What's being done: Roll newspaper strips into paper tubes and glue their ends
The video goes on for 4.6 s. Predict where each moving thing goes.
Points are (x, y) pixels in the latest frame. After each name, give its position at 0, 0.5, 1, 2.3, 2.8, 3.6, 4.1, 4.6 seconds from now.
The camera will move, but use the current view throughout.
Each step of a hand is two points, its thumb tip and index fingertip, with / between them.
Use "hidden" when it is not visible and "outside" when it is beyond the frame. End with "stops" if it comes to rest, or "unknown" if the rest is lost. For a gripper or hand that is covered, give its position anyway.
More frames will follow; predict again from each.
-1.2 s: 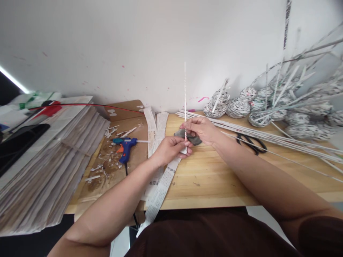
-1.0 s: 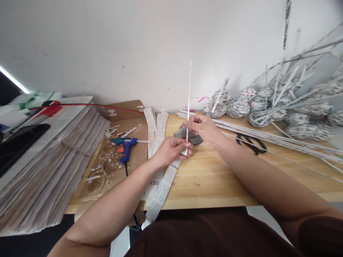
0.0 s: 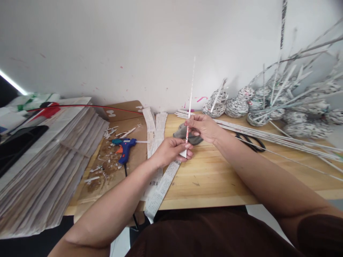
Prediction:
partly rolled newspaper tube: (188, 131) (188, 131) (189, 131) (184, 131) (164, 120) (163, 123) stops
left hand: (192, 144)/(193, 148) (193, 145)/(193, 149) (194, 146)/(194, 150) (190, 140)/(192, 145) (172, 125)/(176, 127) (172, 125)/(173, 128) (175, 127)/(174, 130) (175, 127)/(175, 131)
right hand: (186, 121)/(189, 126) (186, 122)/(184, 126) (187, 121)/(191, 127) (189, 115)/(184, 121) (173, 137)/(178, 138) (171, 136)/(177, 137) (170, 140)/(176, 142) (168, 144)/(177, 148)

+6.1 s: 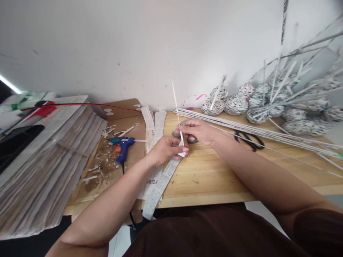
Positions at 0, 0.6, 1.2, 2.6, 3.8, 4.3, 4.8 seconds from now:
partly rolled newspaper tube: (181, 133) (182, 134) (181, 134) (159, 124) (160, 123) (172, 126) (180, 132)
gray cloth: (187, 137) (187, 137) (187, 137) hidden (185, 129) (187, 130) (186, 134)
left hand: (191, 149)/(188, 149) (191, 155)/(189, 149) (190, 149)/(190, 151) (172, 126)/(173, 128) (172, 126)/(174, 129) (185, 137)/(185, 140) (192, 146)/(190, 150)
right hand: (178, 129)/(176, 134) (178, 129)/(178, 134) (177, 131)/(180, 134) (176, 135)/(177, 135) (187, 131)/(185, 128) (187, 127)/(189, 123) (178, 129)/(175, 134)

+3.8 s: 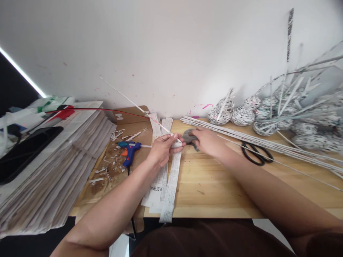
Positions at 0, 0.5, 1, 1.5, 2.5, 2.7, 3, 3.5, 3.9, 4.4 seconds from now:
partly rolled newspaper tube: (167, 131) (179, 134) (187, 140) (189, 143) (191, 141) (192, 141) (193, 141) (192, 141) (193, 142) (194, 143)
left hand: (179, 134)/(180, 137) (191, 146)/(191, 148) (198, 155)/(196, 159) (199, 158)/(197, 161) (199, 161)/(199, 162) (200, 162)/(199, 163) (199, 161)/(198, 161) (200, 164)/(199, 163) (201, 166)/(200, 164) (202, 167)/(200, 166)
right hand: (193, 139)/(190, 136) (193, 135)/(195, 132) (185, 137)/(182, 142) (186, 138)/(188, 141) (188, 136)/(189, 140) (188, 134)/(189, 137) (190, 134)/(188, 137) (190, 132)/(187, 138) (190, 133)/(189, 138) (193, 130)/(190, 136)

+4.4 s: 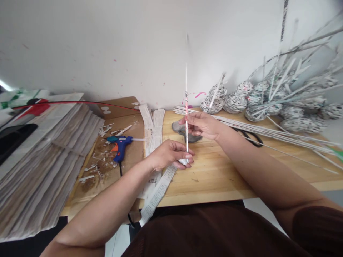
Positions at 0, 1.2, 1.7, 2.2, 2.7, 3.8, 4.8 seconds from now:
partly rolled newspaper tube: (187, 132) (185, 134) (185, 135) (185, 135) (185, 136) (185, 136) (121, 145)
left hand: (195, 156)/(194, 155) (197, 162)/(196, 164) (197, 164)/(197, 166) (196, 166)/(197, 168) (198, 169)/(199, 170) (198, 173)/(198, 171) (168, 148)/(167, 144)
right hand: (185, 119)/(182, 125) (181, 126)/(180, 131) (181, 126)/(182, 131) (181, 128)/(183, 132) (181, 125)/(181, 131) (182, 128)/(181, 133) (166, 159)/(160, 158)

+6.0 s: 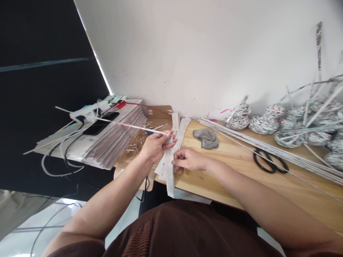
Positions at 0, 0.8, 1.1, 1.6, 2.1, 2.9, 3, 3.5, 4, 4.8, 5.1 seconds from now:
partly rolled newspaper tube: (150, 130) (177, 135) (172, 136) (172, 136) (179, 138) (185, 136) (186, 136) (186, 135) (183, 133) (186, 130) (183, 129)
left hand: (172, 134)/(172, 133) (193, 169)/(191, 169) (187, 165)/(187, 166) (187, 162)/(187, 166) (194, 169)/(194, 172) (198, 176)/(195, 178) (198, 177)/(195, 178) (198, 178)/(196, 180) (196, 179)/(194, 179) stops
right hand: (171, 165)/(176, 168) (179, 148)/(181, 149) (189, 135)/(193, 135) (201, 134)/(204, 137) (183, 141)/(176, 146) (184, 152)/(182, 155) (184, 153)/(185, 155) (182, 156)/(187, 157) (182, 161)/(187, 161) (182, 156)/(185, 158) (183, 157)/(186, 159)

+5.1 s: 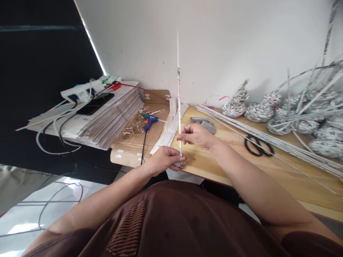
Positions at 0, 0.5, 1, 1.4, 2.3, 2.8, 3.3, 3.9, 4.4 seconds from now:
partly rolled newspaper tube: (180, 111) (181, 107) (180, 102) (179, 100) (179, 99) (177, 101) (177, 96) (181, 94) (189, 89)
gray cloth: (204, 125) (204, 125) (204, 125) (204, 125) (197, 126) (206, 128) stops
left hand: (188, 158)/(186, 160) (187, 158)/(186, 159) (185, 157)/(185, 158) (186, 156)/(184, 158) (184, 155)/(184, 155) (183, 155)/(183, 156) (183, 156)/(182, 158) (182, 156)/(182, 158) (180, 157)/(181, 155)
right hand: (177, 137)/(180, 140) (177, 141)/(180, 142) (178, 141)/(182, 141) (177, 142)/(177, 143) (198, 121)/(201, 125) (178, 134)/(172, 137) (173, 141)/(177, 144) (175, 141)/(177, 143) (176, 141)/(180, 141)

